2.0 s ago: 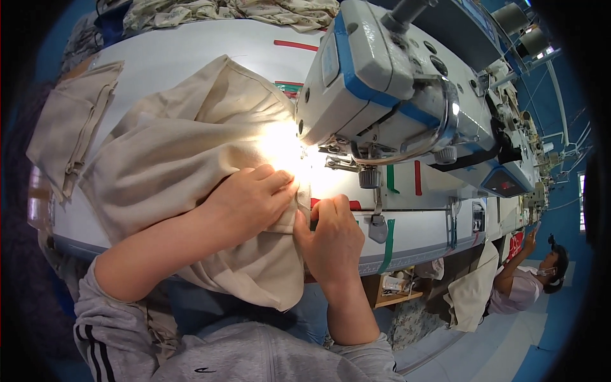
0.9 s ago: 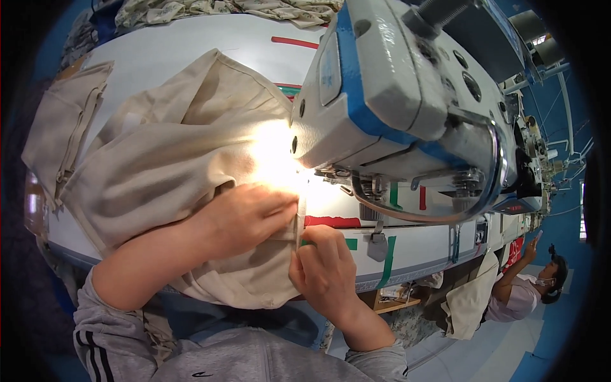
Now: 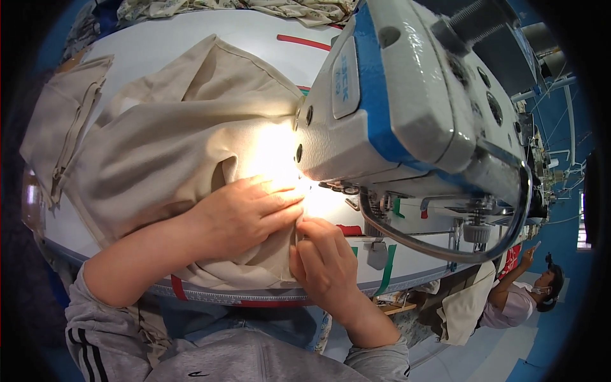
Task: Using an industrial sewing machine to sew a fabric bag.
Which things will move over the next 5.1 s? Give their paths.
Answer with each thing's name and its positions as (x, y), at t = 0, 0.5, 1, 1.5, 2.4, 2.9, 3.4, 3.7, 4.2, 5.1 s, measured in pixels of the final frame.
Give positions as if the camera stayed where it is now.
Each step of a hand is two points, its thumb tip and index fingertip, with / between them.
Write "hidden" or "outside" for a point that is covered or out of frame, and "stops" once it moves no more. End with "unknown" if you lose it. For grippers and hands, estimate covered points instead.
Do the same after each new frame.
beige fabric bag: (186, 160) (194, 150) (191, 135) (202, 183) (201, 200) (175, 213) (186, 193) (193, 193) (184, 188) (185, 195)
metal swing-arm sewing guide: (377, 254) (377, 254) (377, 254) (377, 254) (377, 254) (377, 254) (377, 254) (344, 241) (332, 195) (332, 195)
left hand: (278, 228)/(298, 206) (275, 216)/(293, 198) (241, 179)/(267, 160) (241, 292)/(234, 251) (149, 225)/(141, 201) (72, 154)/(64, 148) (272, 240)/(285, 226) (278, 238)/(302, 221) (271, 237)/(300, 206) (250, 232)/(263, 192)
right hand: (297, 245)/(302, 245) (298, 234)/(303, 233) (275, 265)/(282, 243) (276, 326)/(270, 322) (269, 322)/(263, 318) (272, 322)/(264, 317) (286, 327)/(275, 320) (346, 255)/(349, 226) (293, 265)/(287, 246) (294, 274)/(292, 270)

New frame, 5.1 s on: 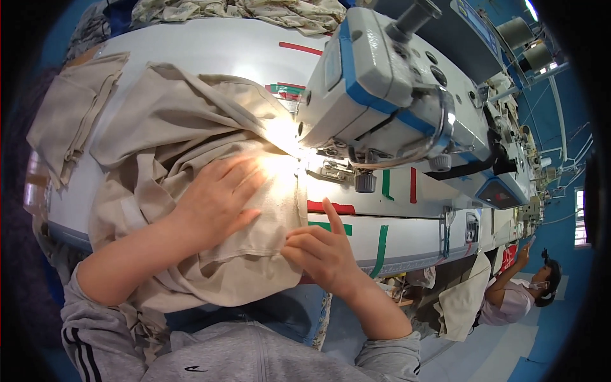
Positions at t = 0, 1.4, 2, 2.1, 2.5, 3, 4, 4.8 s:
beige fabric bag: (196, 177) (201, 151) (205, 165) (199, 170) (203, 168) (201, 167) (202, 156) (189, 152)
left hand: (254, 213)/(266, 175) (256, 138)/(267, 111) (254, 211)/(259, 193) (271, 214)/(289, 190) (270, 210)/(289, 190) (270, 207)/(286, 188) (277, 191)/(290, 180) (267, 179)/(274, 163)
right hand: (293, 255)/(292, 248) (297, 231)/(289, 232) (273, 288)/(265, 280) (275, 291)/(263, 277) (332, 201)/(335, 174) (300, 187)/(312, 196) (301, 192)/(307, 191) (276, 236)/(289, 214)

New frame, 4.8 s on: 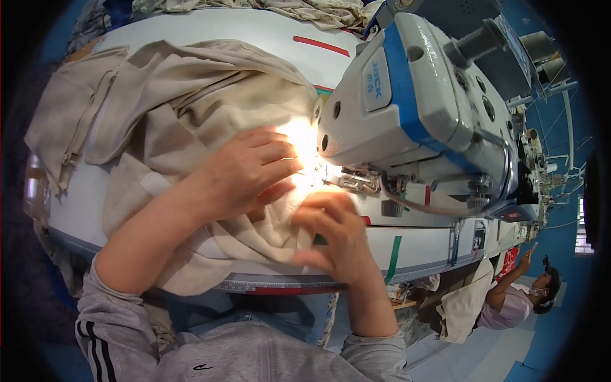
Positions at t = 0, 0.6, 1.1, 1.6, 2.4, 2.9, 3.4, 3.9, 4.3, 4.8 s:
beige fabric bag: (200, 158) (210, 198) (220, 192) (222, 180) (231, 209) (231, 182) (241, 162) (236, 205) (236, 209) (217, 186)
left hand: (286, 188)/(294, 172) (239, 249)/(252, 201) (235, 193)/(241, 138) (221, 185)/(229, 143) (235, 232)/(236, 166) (244, 193)/(243, 132) (228, 179)/(234, 139) (221, 235)/(230, 189) (209, 222)/(235, 174) (123, 51)/(140, 24)
right hand: (293, 247)/(307, 225) (300, 292)/(295, 295) (295, 286)/(289, 288) (296, 268)/(292, 268) (295, 311)/(292, 310) (299, 290)/(299, 289) (297, 269)/(295, 268) (288, 323)/(286, 320) (292, 312)/(290, 312) (277, 303)/(276, 303)

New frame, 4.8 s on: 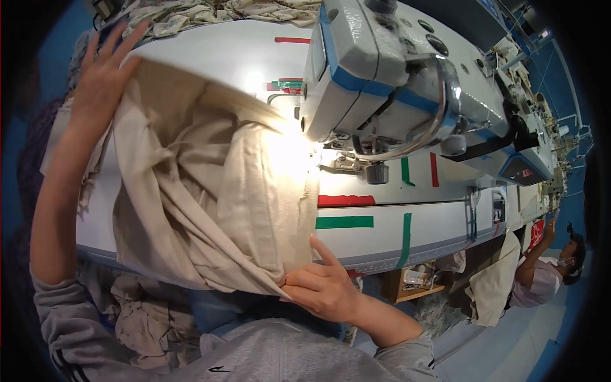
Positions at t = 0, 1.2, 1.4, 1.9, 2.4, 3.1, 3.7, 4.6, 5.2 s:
beige fabric bag: (220, 181) (236, 192) (231, 190) (230, 192) (233, 186) (231, 175) (230, 162) (227, 166) (228, 156)
metal swing-arm sewing guide: (344, 165) (351, 162) (395, 200) (395, 224) stops
left hand: (123, 78)/(132, 53) (280, 235)/(302, 200) (279, 231)/(300, 201) (290, 252)/(307, 239) (297, 224)/(313, 201) (296, 214)/(319, 194) (291, 206)/(315, 188) (297, 212)/(316, 190) (296, 203)/(318, 179)
right hand: (291, 292)/(289, 291) (346, 189)/(341, 163) (369, 223)/(354, 205) (330, 267)/(315, 252) (324, 248)/(317, 233) (323, 243)/(316, 226) (318, 280)/(309, 271) (322, 258)/(316, 244) (323, 243)/(316, 230)

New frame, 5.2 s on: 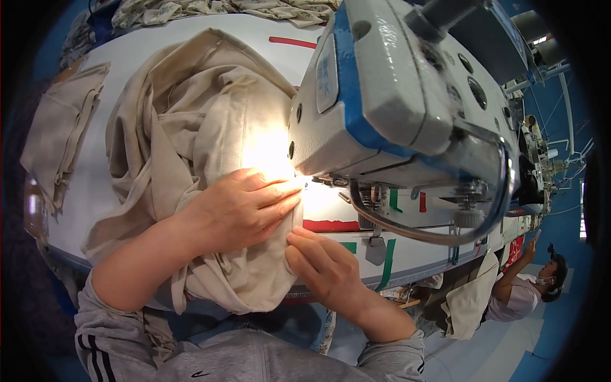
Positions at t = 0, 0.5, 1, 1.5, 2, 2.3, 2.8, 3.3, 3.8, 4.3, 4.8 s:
beige fabric bag: (200, 167) (197, 154) (199, 176) (196, 193) (201, 182) (201, 176) (200, 167) (198, 175) (195, 173) (194, 162) (193, 160)
left hand: (271, 222)/(296, 199) (269, 196)/(281, 182) (228, 283)/(218, 281) (258, 234)/(279, 208) (272, 242)/(295, 210) (270, 227)/(293, 199) (271, 224)/(289, 208) (277, 279)/(295, 249) (269, 257)/(294, 233) (274, 248)/(291, 211) (274, 246)/(289, 213)
right hand: (298, 264)/(291, 252) (298, 247)/(295, 235) (269, 302)/(269, 298) (285, 318)/(279, 314) (289, 313)/(282, 308) (291, 310)/(282, 304) (292, 296)/(283, 291) (291, 294)/(286, 290) (294, 283)/(285, 277) (295, 267)/(287, 258) (297, 256)/(288, 242)

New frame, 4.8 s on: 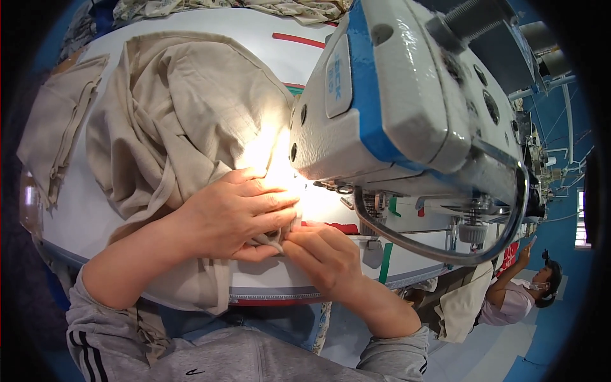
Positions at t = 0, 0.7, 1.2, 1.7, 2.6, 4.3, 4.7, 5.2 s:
beige fabric bag: (191, 158) (193, 144) (195, 139) (187, 140) (136, 211) (205, 287) (214, 288) (188, 232)
left hand: (272, 248)/(288, 215) (272, 215)/(289, 191) (279, 191)/(292, 180) (279, 190)/(287, 179) (104, 224)/(107, 201) (135, 178)/(131, 174) (119, 163)/(112, 155) (247, 247)/(248, 186)
right hand: (294, 258)/(286, 244) (294, 223)/(289, 214) (328, 186)/(329, 174) (346, 187)/(349, 178) (266, 267)/(258, 243) (364, 375)/(347, 358) (431, 268)/(429, 258) (308, 242)/(299, 220)

